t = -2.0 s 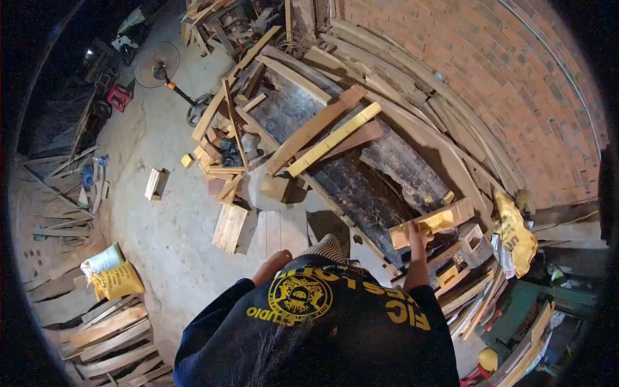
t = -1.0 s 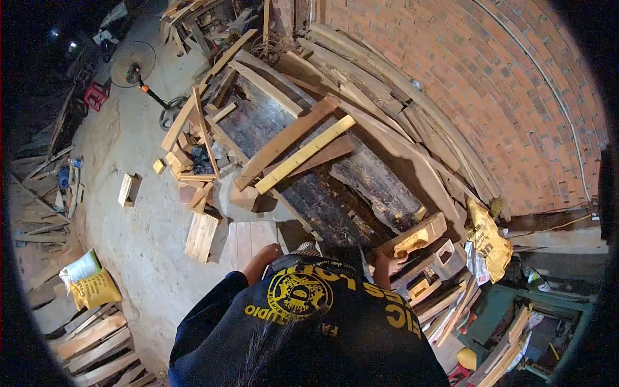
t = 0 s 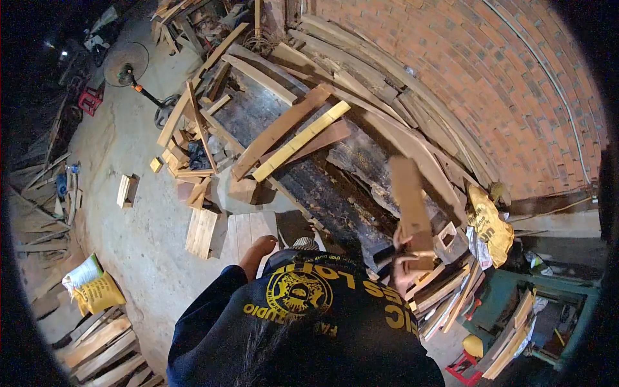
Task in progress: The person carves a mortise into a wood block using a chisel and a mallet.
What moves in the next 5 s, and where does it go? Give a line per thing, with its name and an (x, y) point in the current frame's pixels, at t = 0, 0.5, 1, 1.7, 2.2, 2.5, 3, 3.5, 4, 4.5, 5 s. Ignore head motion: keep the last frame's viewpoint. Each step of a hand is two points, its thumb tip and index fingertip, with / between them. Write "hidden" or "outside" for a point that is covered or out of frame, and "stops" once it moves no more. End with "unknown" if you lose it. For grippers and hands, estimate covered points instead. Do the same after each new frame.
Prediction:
wood block with carved mortise: (412, 211) (398, 214) (387, 214) (389, 212) (388, 216) stops
wooden-handled chisel: hidden hidden (394, 256) (394, 256) (400, 250) (391, 257) (358, 274) (366, 271) (362, 258) (359, 215) (368, 222)
left hand: (274, 243)/(276, 243) (272, 244)/(274, 245) (273, 244)/(273, 243) (309, 227)/(314, 213) (354, 256)/(369, 239) (350, 255)/(363, 241) (353, 262)/(363, 254) (370, 279)/(378, 274) (374, 265)/(375, 260) (382, 229)/(380, 224) (389, 238)/(388, 232)
right hand: (425, 247)/(412, 227) (377, 243)/(395, 229) (356, 246)/(370, 237) (365, 229)/(381, 221) (385, 255)/(396, 260) (384, 262)/(387, 264) (362, 283)/(372, 274) (380, 276)/(388, 273) (382, 276)/(384, 278) (380, 273)/(392, 281) (380, 275)/(387, 278)

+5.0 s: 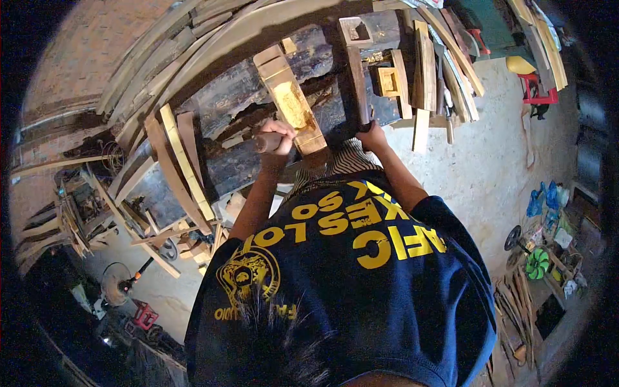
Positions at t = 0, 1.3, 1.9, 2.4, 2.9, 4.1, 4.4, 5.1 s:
wooden-handled chisel: (271, 140) (335, 152) (329, 145) (344, 144) (343, 140) (335, 137) (344, 144) (345, 154)
club-shaped wooden mallet: (359, 87) (371, 149) (380, 190) (414, 133) (457, 133) (353, 152) (470, 183) (379, 175)
left hand: (291, 133)/(282, 132) (338, 164)/(324, 158) (330, 162)/(320, 153) (344, 159)/(335, 150) (342, 155)/(334, 146) (346, 150)/(337, 141) (347, 159)/(333, 150) (348, 170)/(343, 151)
right hand: (358, 135)/(369, 125) (396, 197)/(398, 183) (379, 201)/(384, 193) (378, 198)/(376, 185) (406, 190)/(413, 187) (371, 199)/(383, 180) (385, 192)/(389, 184) (373, 208)/(387, 192)

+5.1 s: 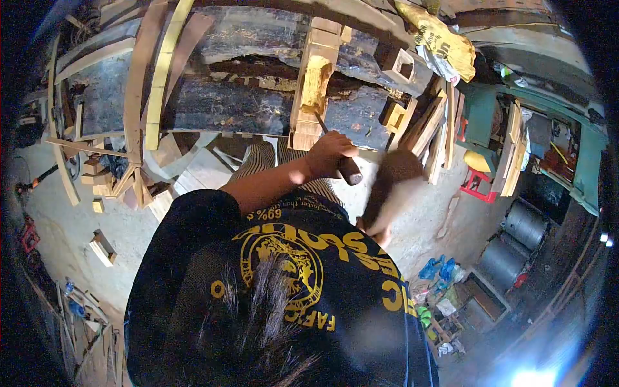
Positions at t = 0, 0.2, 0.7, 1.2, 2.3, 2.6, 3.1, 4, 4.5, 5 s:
wooden-handled chisel: (339, 156) (330, 145) (324, 130) (332, 171) (345, 171) (339, 148) (352, 177) (340, 183) (341, 173) (356, 185)
club-shaped wooden mallet: (390, 192) (357, 169) (349, 169) (375, 169) (414, 195) (358, 192) (384, 200) (387, 194) (365, 197) (425, 214)
left hand: (350, 172)/(358, 154) (350, 171)/(357, 153) (356, 166)/(360, 147) (340, 192)/(342, 174) (349, 184)/(356, 177) (358, 190)/(372, 172) (361, 195)/(360, 180) (350, 194)/(351, 189) (354, 195)/(359, 185) (365, 202)/(364, 194)
right hand: (354, 217)/(373, 208) (344, 217)/(363, 203) (348, 214)/(360, 202) (350, 212)/(365, 202) (362, 221)/(377, 209) (348, 232)/(363, 220) (372, 215)/(361, 212) (358, 232)/(373, 221) (347, 237)/(359, 229) (373, 248)/(390, 235)

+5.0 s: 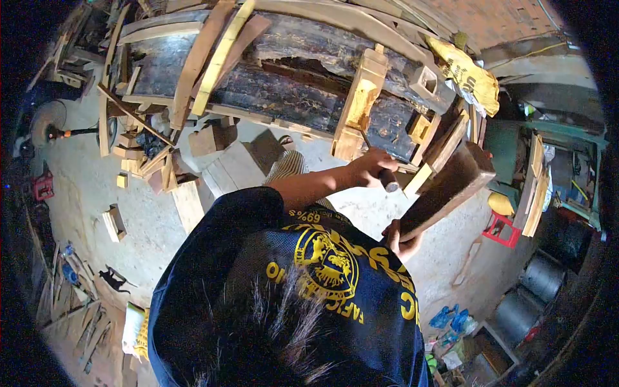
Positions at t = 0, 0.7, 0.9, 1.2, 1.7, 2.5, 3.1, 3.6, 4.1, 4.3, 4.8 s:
wooden-handled chisel: (379, 165) (387, 150) (385, 159) (380, 155) (391, 154) (376, 161) (377, 162) (378, 163) (377, 161) stops
club-shaped wooden mallet: (446, 192) (468, 256) (463, 288) (409, 187) (450, 253) (420, 206) (378, 175) (371, 174) (396, 189) (392, 192) (377, 172)
left hand: (387, 185)/(387, 175) (398, 166)/(392, 155) (395, 175)/(396, 163) (386, 169)/(390, 158) (399, 168)/(401, 156) (382, 172)/(386, 164) (385, 169)/(385, 164) (384, 177)/(383, 169) (371, 163)/(377, 160) (376, 162)/(381, 157) (380, 166)/(380, 162)
right hand: (392, 226)/(410, 217) (406, 225)/(418, 225) (404, 238)/(415, 226) (379, 216)/(391, 213) (383, 255)/(380, 244) (377, 218)/(390, 215) (369, 216)/(380, 213) (366, 221)/(381, 213) (380, 230)/(394, 223) (379, 233)/(391, 224) (377, 220)/(391, 210)

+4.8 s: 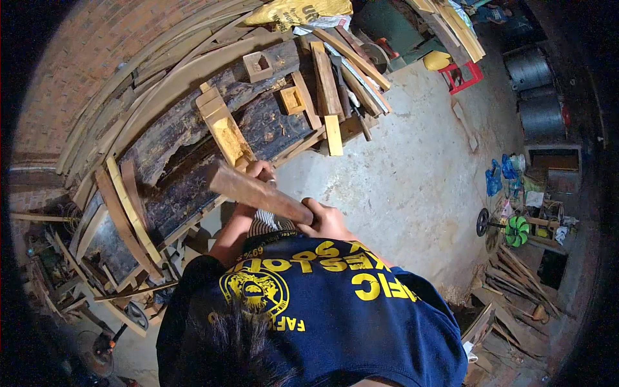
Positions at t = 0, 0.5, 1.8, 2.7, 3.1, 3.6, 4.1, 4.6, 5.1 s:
wooden-handled chisel: (263, 175) hidden (250, 181) (245, 184) (257, 185) (272, 188) (272, 166) (272, 144) (261, 127)
club-shaped wooden mallet: (260, 194) (280, 194) (255, 220) (253, 208) (281, 193) (333, 179) (335, 171) (347, 160) (330, 144)
left hand: (273, 176)/(270, 174) (260, 173)/(255, 168) (251, 175)/(248, 175) (257, 181)/(252, 182) (268, 182)/(266, 180) (285, 194)/(279, 184) (286, 171)/(277, 159) (287, 145)/(279, 139) (276, 121)/(271, 120)
right hand: (298, 223)/(303, 205) (307, 227)/(316, 212) (295, 241)/(301, 220) (293, 235)/(297, 215) (304, 231)/(311, 215) (317, 227)/(323, 212) (316, 224)/(322, 208) (319, 217)/(328, 206) (305, 204)/(315, 198)

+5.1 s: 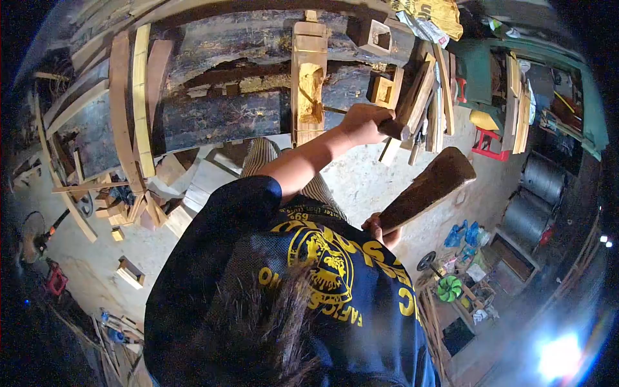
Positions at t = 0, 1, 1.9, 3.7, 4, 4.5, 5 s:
wooden-handled chisel: (372, 121) (358, 154) (360, 151) hidden (371, 150) (368, 149) (363, 147)
club-shaped wooden mallet: (426, 191) (434, 158) (423, 169) (363, 156) (340, 162) (340, 163) (335, 164)
left hand: (392, 128)/(388, 124) (370, 162)/(367, 153) (370, 165)/(373, 151) (372, 160)/(371, 148) (383, 155)/(374, 146) (375, 155)/(371, 145) (364, 156)/(368, 144)
right hand: (376, 223)/(382, 219) (399, 193)/(405, 189) (381, 202)/(390, 195) (378, 205)/(387, 188) (372, 203)/(378, 186) (373, 198)/(378, 184) (369, 200)/(376, 181)

